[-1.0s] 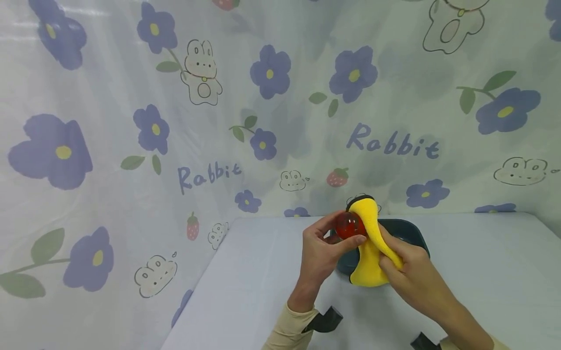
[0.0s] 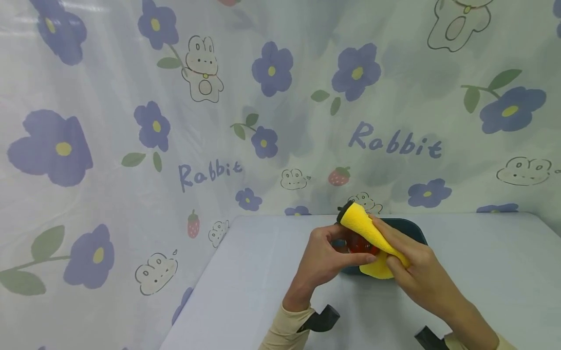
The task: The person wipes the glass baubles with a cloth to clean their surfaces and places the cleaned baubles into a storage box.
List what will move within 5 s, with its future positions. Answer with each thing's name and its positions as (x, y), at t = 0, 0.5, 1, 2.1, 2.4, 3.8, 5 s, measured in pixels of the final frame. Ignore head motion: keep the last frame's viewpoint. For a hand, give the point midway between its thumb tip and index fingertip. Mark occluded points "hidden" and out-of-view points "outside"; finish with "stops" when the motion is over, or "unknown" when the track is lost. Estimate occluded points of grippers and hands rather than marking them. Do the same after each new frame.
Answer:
red glass bauble: (362, 245) (365, 244) (361, 235) (356, 233) (357, 238) (358, 232) (364, 248)
left hand: (362, 247) (363, 243) (359, 232) (355, 234) (360, 240) (354, 229) (364, 249)

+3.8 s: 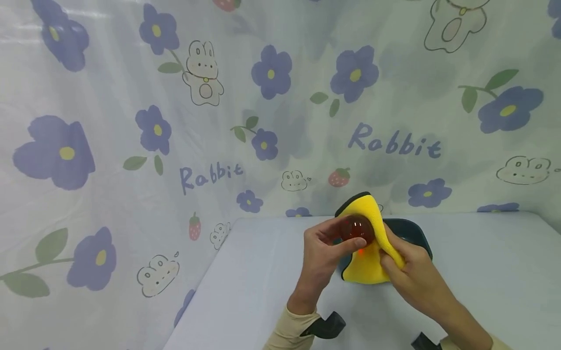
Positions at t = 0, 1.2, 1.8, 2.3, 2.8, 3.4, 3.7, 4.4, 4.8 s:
red glass bauble: (358, 231) (364, 248) (366, 242) (359, 232) (354, 227) (352, 230) (354, 234) (366, 246) (365, 242)
left hand: (353, 229) (364, 249) (364, 240) (357, 230) (350, 222) (353, 228) (358, 234) (366, 247) (365, 239)

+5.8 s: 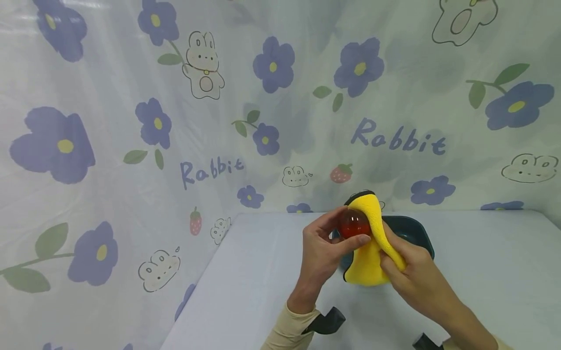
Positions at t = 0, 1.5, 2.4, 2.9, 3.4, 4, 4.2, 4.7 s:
red glass bauble: (354, 226) (364, 242) (367, 236) (363, 230) (356, 226) (356, 228) (356, 232) (368, 246)
yellow cleaning cloth: (374, 239) (378, 235) (390, 237) (384, 240) (378, 240) stops
left hand: (352, 220) (367, 243) (367, 234) (362, 228) (356, 224) (358, 228) (362, 236) (369, 250)

